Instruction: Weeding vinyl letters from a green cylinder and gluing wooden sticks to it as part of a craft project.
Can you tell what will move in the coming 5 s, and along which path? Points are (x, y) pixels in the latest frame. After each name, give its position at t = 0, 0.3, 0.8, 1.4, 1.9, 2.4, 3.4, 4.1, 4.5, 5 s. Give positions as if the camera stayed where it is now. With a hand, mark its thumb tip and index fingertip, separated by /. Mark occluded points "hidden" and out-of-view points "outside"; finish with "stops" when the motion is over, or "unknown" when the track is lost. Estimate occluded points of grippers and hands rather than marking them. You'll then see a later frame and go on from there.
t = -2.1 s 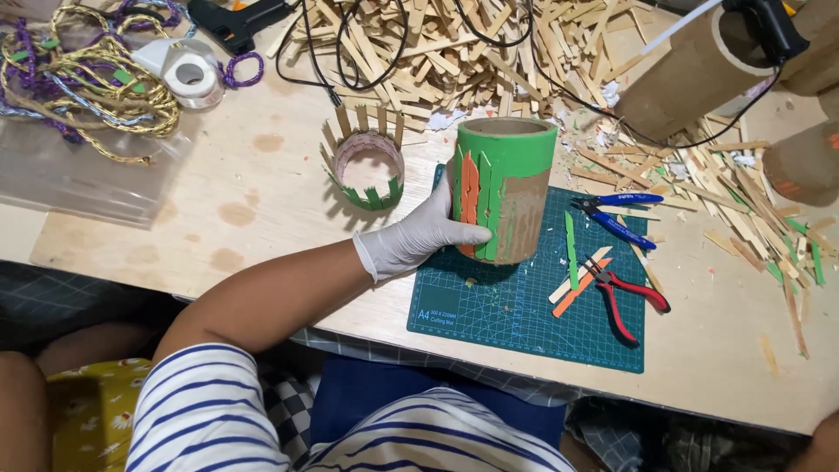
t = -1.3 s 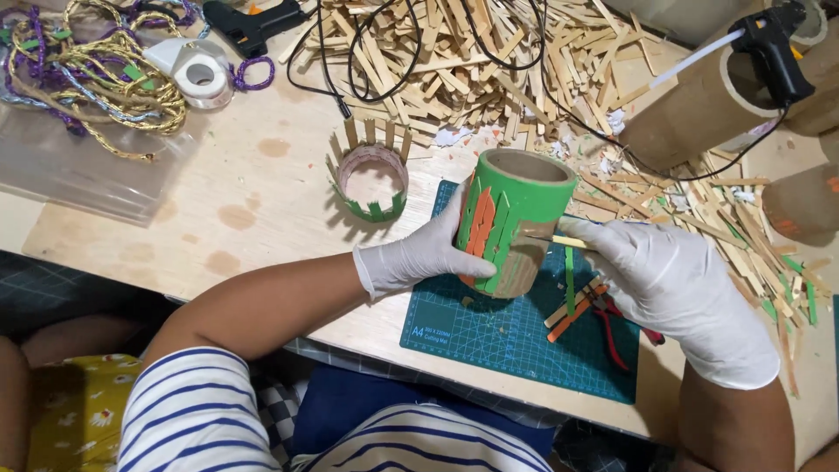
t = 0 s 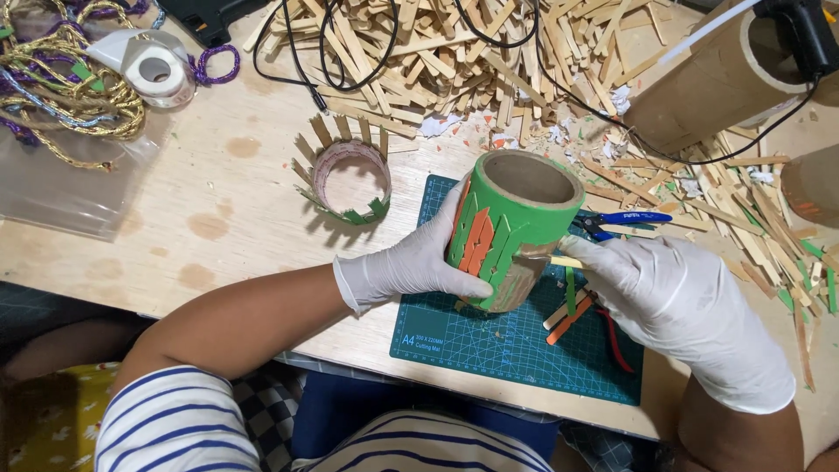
green cardboard cylinder with sticks: (514, 233) (513, 232) (513, 233) (503, 223) (503, 225) (502, 221) stops
yellow-handled utility knife: (569, 262) (568, 262) (568, 263) (567, 252) (570, 257) (566, 257) (559, 253) (557, 265) (555, 262) (550, 270)
left hand: (488, 289)/(485, 170) (488, 287)/(483, 171) (488, 288)/(483, 172) (479, 275)/(474, 167) (480, 271)/(473, 165) (481, 268)/(471, 165) (481, 267)/(471, 159) stops
right hand: (603, 273)/(570, 237) (597, 273)/(568, 238) (587, 289)/(561, 247) (587, 274)/(560, 235) (583, 272)/(554, 243) (584, 271)/(559, 245) (579, 269)/(562, 240) (577, 282)/(558, 253) (574, 283)/(554, 255) (572, 288)/(554, 258)

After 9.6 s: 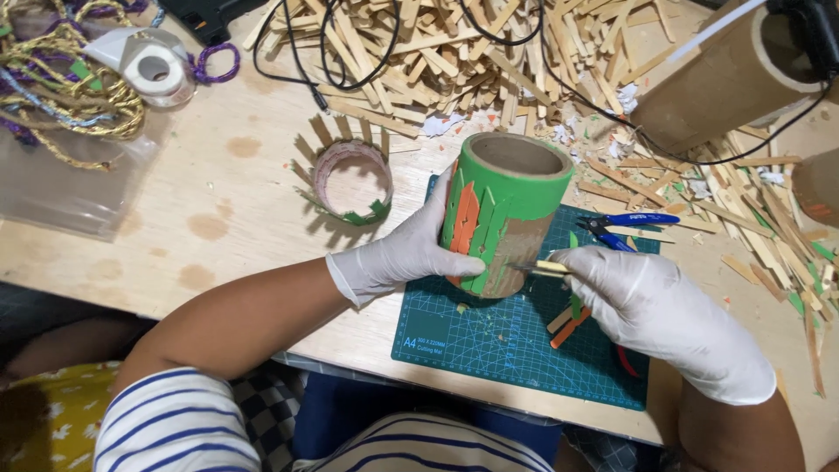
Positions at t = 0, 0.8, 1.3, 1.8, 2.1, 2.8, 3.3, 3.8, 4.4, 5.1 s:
yellow-handled utility knife: (556, 269) (565, 263) (562, 263) (560, 261) (560, 263) (555, 269) (556, 265) (555, 272) (547, 285) (545, 286)
right hand: (576, 289)/(556, 258) (577, 285)/(573, 276) (573, 288)/(566, 259) (574, 287)/(564, 256) (576, 287)/(563, 262) (572, 294)/(563, 261) (571, 292)/(562, 260) (564, 291)/(549, 258) (562, 303)/(545, 278) (560, 304)/(546, 279)

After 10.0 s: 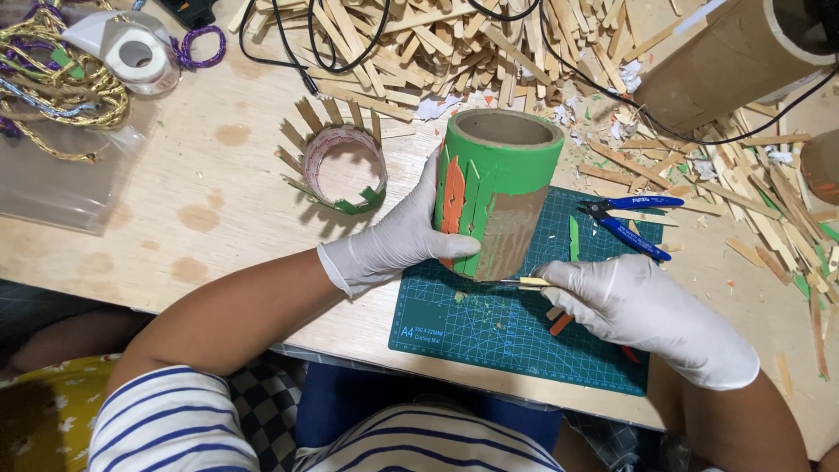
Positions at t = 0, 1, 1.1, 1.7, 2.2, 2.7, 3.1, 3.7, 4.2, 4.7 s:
right hand: (557, 301)/(541, 276) (551, 293)/(537, 277) (549, 299)/(533, 285) (555, 298)/(545, 274) (547, 298)/(541, 288) (549, 293)/(536, 271) (547, 295)/(541, 278) (551, 295)/(539, 270) (554, 301)/(540, 278) (566, 265)/(538, 250)

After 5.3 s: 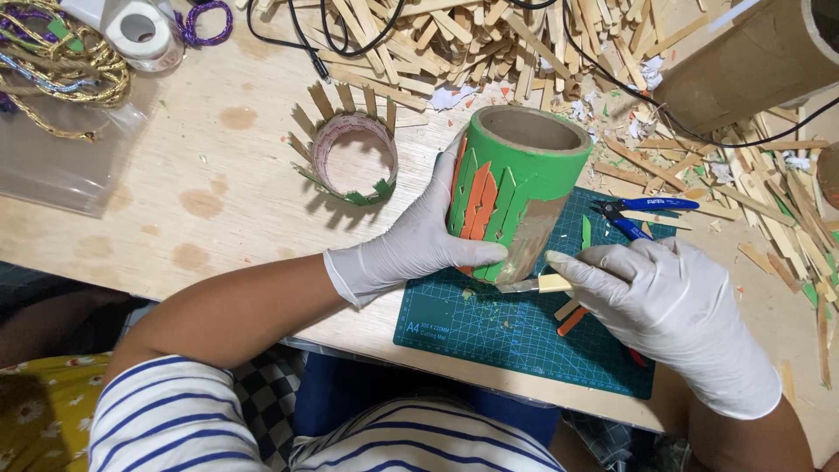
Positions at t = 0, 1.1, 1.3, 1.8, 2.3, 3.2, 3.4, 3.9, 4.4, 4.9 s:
yellow-handled utility knife: (556, 282) (586, 248) (582, 255) (573, 259) (567, 260) (546, 284) (561, 271) (553, 280) (559, 284) (578, 269)
right hand: (582, 270)/(554, 251) (604, 271)/(584, 235) (598, 273)/(577, 242) (587, 272)/(571, 245) (580, 275)/(563, 251) (565, 297)/(549, 285) (573, 292)/(555, 266) (571, 294)/(554, 273) (572, 297)/(553, 284) (592, 290)/(561, 271)

